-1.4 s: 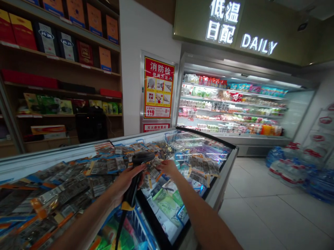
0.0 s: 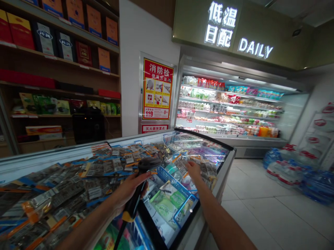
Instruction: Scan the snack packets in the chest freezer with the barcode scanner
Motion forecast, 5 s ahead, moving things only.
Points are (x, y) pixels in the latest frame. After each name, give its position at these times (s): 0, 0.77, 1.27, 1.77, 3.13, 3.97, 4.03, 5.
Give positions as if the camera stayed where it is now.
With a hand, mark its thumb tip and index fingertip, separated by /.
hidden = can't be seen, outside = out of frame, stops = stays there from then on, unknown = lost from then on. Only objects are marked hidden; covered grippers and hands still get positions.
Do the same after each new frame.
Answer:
black and yellow barcode scanner: (138, 186) (135, 182) (137, 185) (139, 187) (132, 188) (135, 185) (134, 184) (129, 181)
orange-edged snack packet: hidden (156, 167) (173, 163) (174, 164) hidden hidden hidden hidden
clear snack packet: hidden hidden hidden hidden (170, 163) (184, 162) (187, 162) hidden
left hand: (152, 171)/(149, 185) (147, 170)/(145, 183) (150, 172)/(149, 185) (152, 175)/(151, 186) (147, 173)/(146, 182) (148, 171)/(145, 182) (147, 171)/(145, 181) (141, 167)/(140, 177)
right hand: (185, 163)/(184, 163) (150, 166)/(153, 170) (179, 162)/(179, 162) (179, 163)/(178, 163) (176, 159)/(175, 159) (188, 157)/(188, 157) (192, 157)/(192, 157) unknown

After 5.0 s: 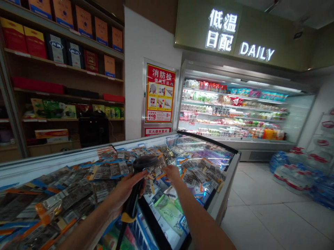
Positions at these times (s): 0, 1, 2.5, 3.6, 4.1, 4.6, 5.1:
black and yellow barcode scanner: (136, 184) (143, 187) (139, 186) (142, 190) (140, 190) (138, 189) (142, 190)
orange-edged snack packet: hidden hidden (167, 164) (194, 166) hidden hidden hidden
blue-edged snack packet: hidden hidden hidden hidden (158, 178) (160, 176) (176, 163)
left hand: (147, 170)/(147, 180) (156, 176)/(156, 183) (152, 173)/(151, 183) (155, 177)/(155, 184) (153, 176)/(152, 186) (152, 176)/(152, 184) (156, 177)/(153, 187)

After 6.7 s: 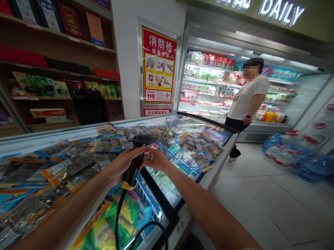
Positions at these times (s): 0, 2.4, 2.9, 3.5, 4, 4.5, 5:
clear snack packet: (148, 154) (189, 137) hidden hidden hidden hidden hidden
orange-edged snack packet: hidden hidden hidden hidden hidden (156, 144) (171, 141)
right hand: (141, 165)/(145, 154) (191, 140)/(194, 138) unknown

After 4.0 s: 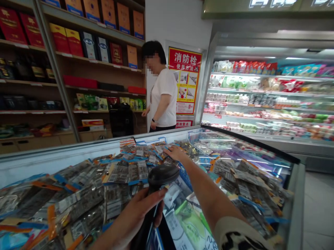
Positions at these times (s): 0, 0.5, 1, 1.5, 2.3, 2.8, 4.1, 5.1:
black and yellow barcode scanner: (154, 201) (159, 214) (161, 225) (166, 230) (181, 234) (168, 219) (169, 235) hidden
orange-edged snack packet: hidden (179, 169) (199, 168) (208, 169) (208, 170) hidden hidden hidden
dark snack packet with barcode: hidden (192, 210) (192, 210) (192, 210) (192, 210) (192, 210) (220, 179) (220, 175)
left hand: (166, 188)/(164, 200) (178, 196)/(174, 210) (183, 206)/(180, 216) (188, 211)/(184, 223) (203, 219)/(197, 222) (185, 203)/(184, 211) (193, 217)/(187, 227) unknown
right hand: (165, 149)/(166, 146) (181, 169)/(182, 164) (205, 168)/(206, 167) (219, 174)/(218, 171) (218, 173)/(217, 168) unknown

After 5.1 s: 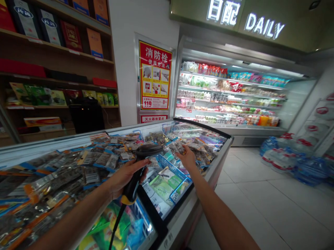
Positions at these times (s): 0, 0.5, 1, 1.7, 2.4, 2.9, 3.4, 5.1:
black and yellow barcode scanner: hidden hidden hidden (129, 171) (133, 169) (129, 170) (129, 167) (142, 166)
dark snack packet with barcode: (176, 148) (192, 146) hidden hidden hidden hidden hidden hidden
blue-edged snack packet: hidden hidden (149, 158) (166, 147) (173, 145) hidden hidden hidden
right hand: (177, 152)/(181, 145) (193, 142)/(198, 138) (152, 161)/(154, 152) (172, 145)/(174, 145) (177, 146)/(180, 144) unknown

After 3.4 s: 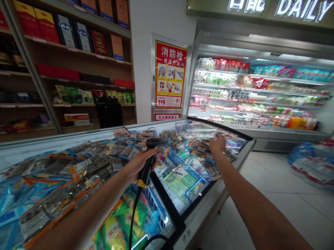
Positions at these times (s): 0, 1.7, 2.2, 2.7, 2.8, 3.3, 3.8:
black and yellow barcode scanner: (149, 160) (162, 160) (164, 164) (159, 160) (159, 160) (155, 159) (141, 164)
orange-edged snack packet: hidden (183, 144) (183, 146) (199, 138) (203, 136) hidden hidden
left hand: (158, 148)/(160, 154) (173, 151)/(170, 156) (176, 156)/(173, 160) (170, 151)/(169, 157) (169, 151)/(169, 158) (164, 150)/(163, 157) (152, 153)/(153, 158)
right hand: (210, 138)/(210, 134) (182, 148)/(186, 142) (182, 148)/(186, 141) (201, 137)/(209, 131) (207, 136)/(216, 130) (214, 137)/(214, 134) (156, 159)/(160, 153)

